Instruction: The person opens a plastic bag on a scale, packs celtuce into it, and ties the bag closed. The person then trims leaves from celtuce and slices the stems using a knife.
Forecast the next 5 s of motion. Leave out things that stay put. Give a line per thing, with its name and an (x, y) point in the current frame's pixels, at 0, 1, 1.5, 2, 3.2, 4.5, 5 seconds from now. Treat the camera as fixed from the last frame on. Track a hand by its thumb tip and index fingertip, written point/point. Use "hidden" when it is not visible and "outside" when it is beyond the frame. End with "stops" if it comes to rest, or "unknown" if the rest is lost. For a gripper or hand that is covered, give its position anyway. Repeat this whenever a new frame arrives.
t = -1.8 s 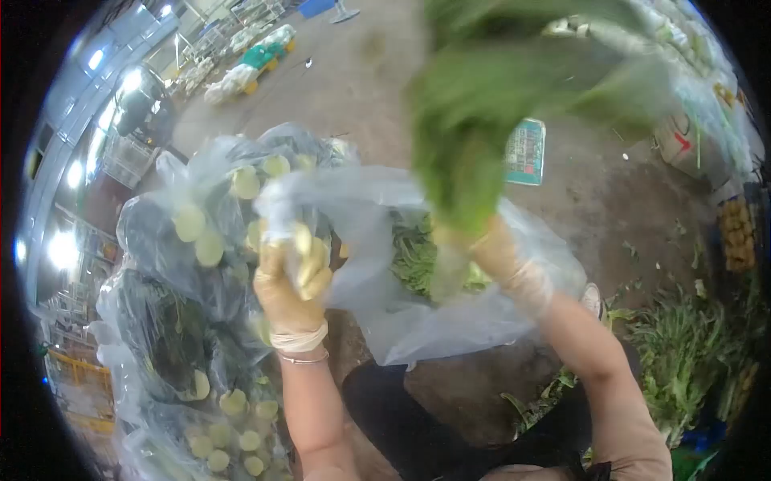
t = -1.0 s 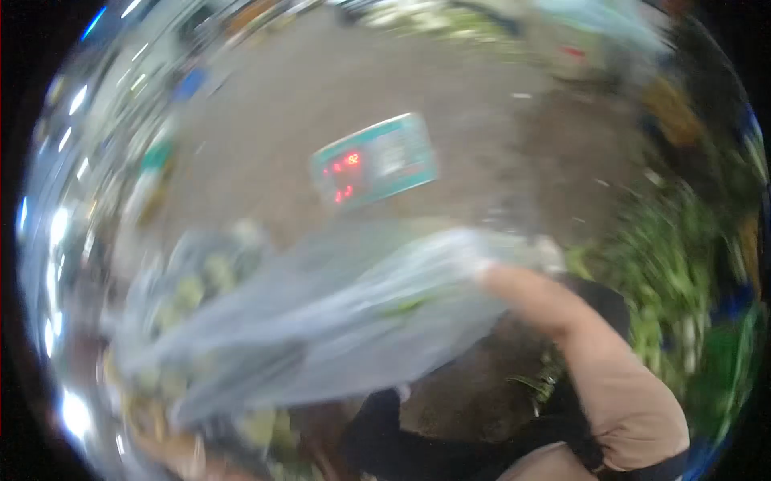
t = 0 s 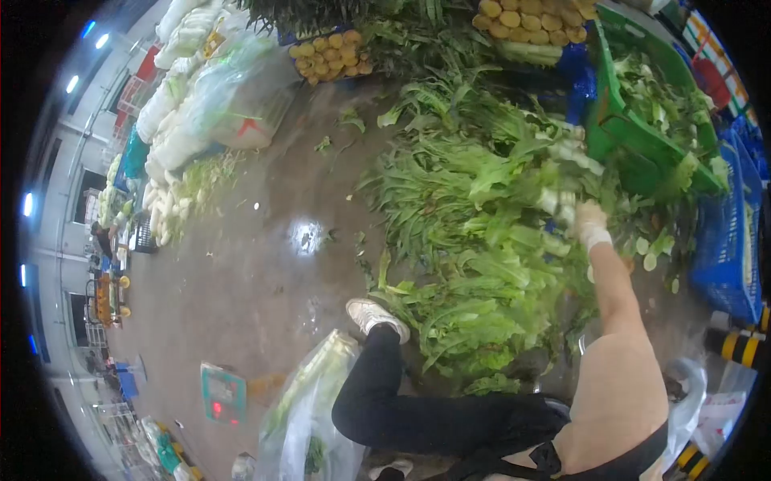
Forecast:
white-stemmed celtuce stalk: (508, 209) (482, 255) (448, 259) (396, 274) (349, 260) hidden hidden

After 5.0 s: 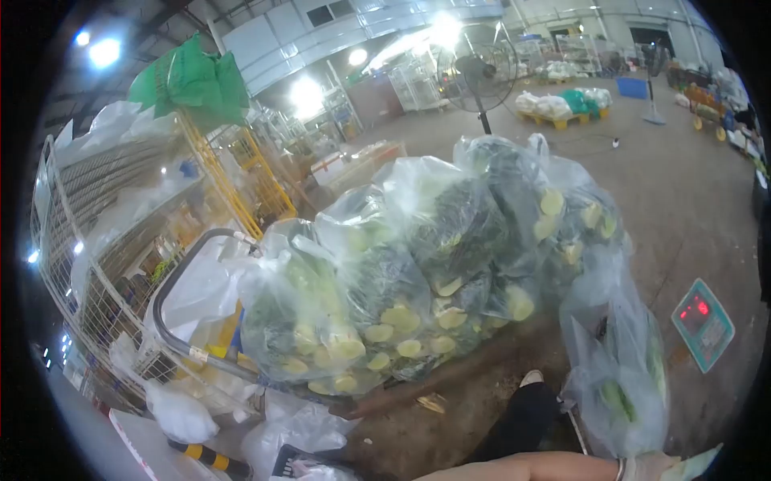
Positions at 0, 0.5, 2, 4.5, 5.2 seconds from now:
translucent plastic bag: (614, 367) (614, 367) (581, 369) (638, 428) (638, 428)
white-stemmed celtuce stalk: hidden hidden (647, 367) (627, 404) (627, 404)
left hand: outside/(668, 477) (693, 427)/(720, 361) (578, 289)/(607, 279) (704, 343)/(700, 323) unknown

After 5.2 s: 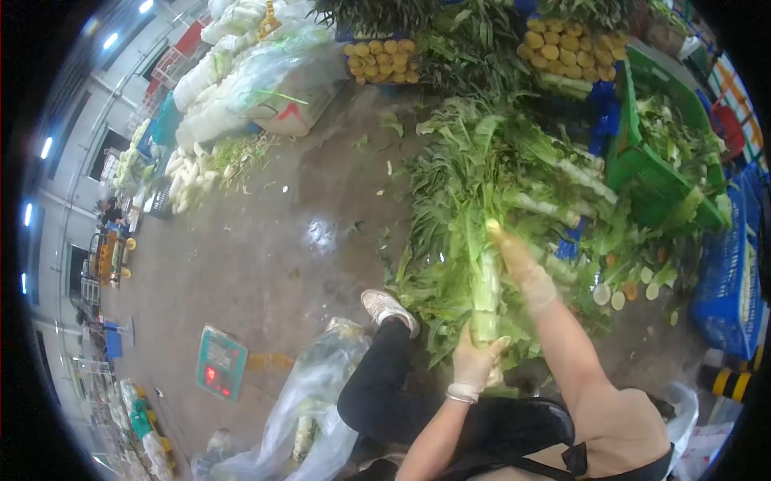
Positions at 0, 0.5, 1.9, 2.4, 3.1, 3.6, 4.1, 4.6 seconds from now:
translucent plastic bag: (307, 409) (307, 409) (307, 409) (307, 409) (307, 409) (307, 409) (307, 409) (326, 432)
thick green celtuce stalk: (484, 259) (447, 256) (400, 236) (389, 268) (408, 270) (389, 280) (414, 247) (262, 282)
left hand: (508, 338)/(488, 323) (478, 343)/(464, 327) (460, 335)/(434, 319) (433, 362)/(446, 316) (423, 373)/(455, 329) (400, 333)/(427, 316) (338, 425)/(272, 373) outside
right hand: (481, 232)/(480, 241) (469, 266)/(473, 266) (411, 228)/(420, 224) (455, 256)/(477, 221) (409, 228)/(414, 215) (509, 329)/(512, 281) (373, 229)/(350, 212) (241, 266)/(236, 227)

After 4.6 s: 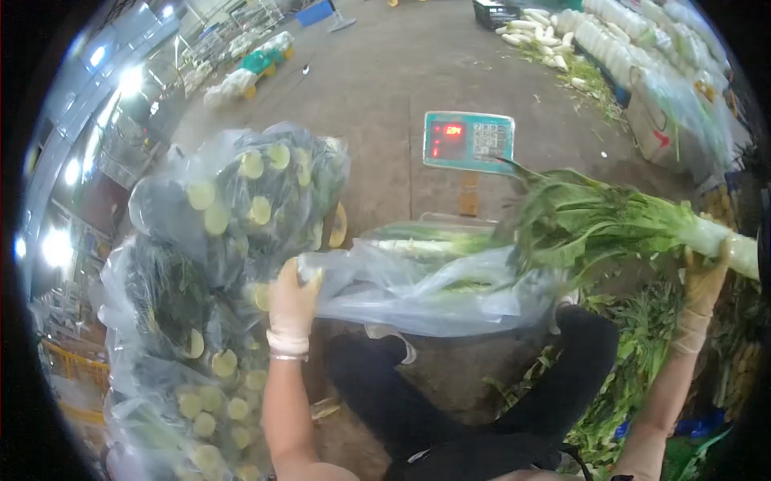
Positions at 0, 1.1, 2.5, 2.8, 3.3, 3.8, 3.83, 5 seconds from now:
translucent plastic bag: (434, 279) (409, 240) (429, 259) (437, 256) (473, 252) stops
thick green celtuce stalk: (663, 226) (493, 210) (456, 262) stops
long leafy celtuce stalk: hidden hidden hidden hidden (622, 393) (628, 380) (627, 380) (678, 371)
left hand: (324, 279)/(292, 249) (286, 244)/(251, 176) (329, 231)/(325, 216) (327, 209)/(285, 204) (602, 164)/(574, 128) (533, 184)/(495, 152) (542, 190)/(507, 155) (632, 441)/(635, 419)
right hand: (713, 242)/(716, 222) (536, 157)/(527, 135) (493, 299)/(493, 285) (659, 330)/(656, 320) (605, 439)/(601, 444) (611, 428)/(623, 423) (611, 428)/(622, 423) (677, 401)/(674, 382)

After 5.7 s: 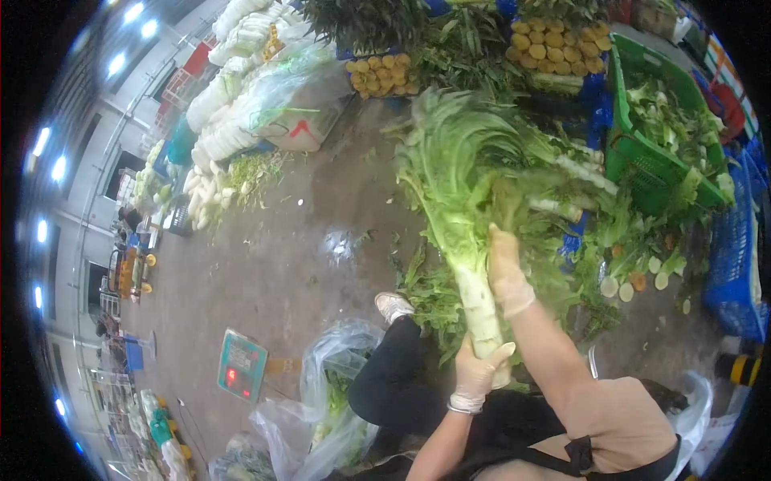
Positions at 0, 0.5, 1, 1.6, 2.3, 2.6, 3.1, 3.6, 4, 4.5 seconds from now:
translucent plastic bag: (323, 403) (323, 403) (323, 403) (323, 403) (323, 403) (323, 403) (323, 403) (315, 458) (314, 457) (308, 470)
long leafy celtuce stalk: (464, 247) (448, 229) (448, 234) (408, 254) (403, 261) (328, 261) (217, 260) (233, 429) (219, 429) (340, 434)
left hand: (510, 344)/(492, 330) (494, 352)/(467, 320) (488, 364)/(480, 334) (443, 332)/(461, 312) (449, 345)/(445, 325) (404, 347)/(365, 317) (242, 428)/(184, 419) outside outside outside
right hand: (486, 225)/(481, 221) (445, 178)/(432, 188) (457, 195)/(439, 202) (469, 246)/(465, 239) (450, 226)/(443, 228) (471, 207)/(456, 173) (287, 252)/(268, 224) (206, 384)/(196, 342) (242, 440)/(222, 422) (340, 435)/(326, 434)

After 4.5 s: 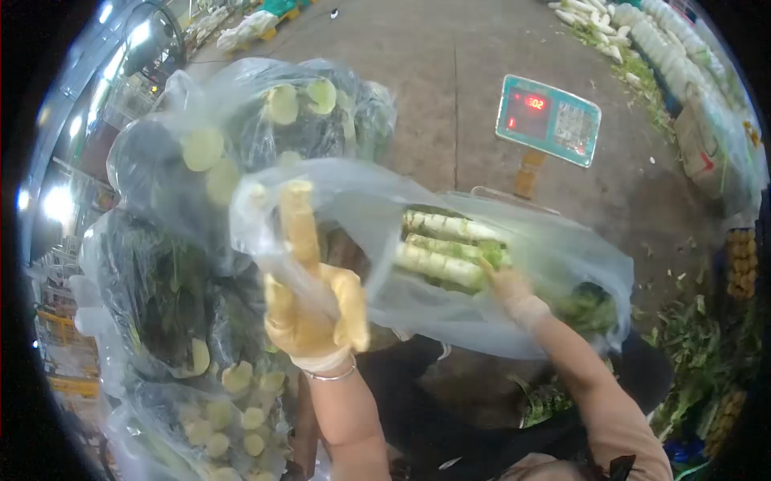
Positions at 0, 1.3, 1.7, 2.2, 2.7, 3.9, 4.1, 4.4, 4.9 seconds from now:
translucent plastic bag: (446, 259) (512, 273) (501, 282) (567, 207) (550, 196) (517, 258) (520, 263) (522, 256) (524, 254)
long leafy celtuce stalk: (494, 279) (556, 318) (556, 318) hidden hidden hidden hidden hidden hidden
left hand: (270, 276)/(296, 210) (290, 226)/(301, 192) (311, 199)/(336, 193) unknown
right hand: (495, 280)/(488, 258) (663, 364)/(677, 329) (679, 389)/(665, 377) unknown

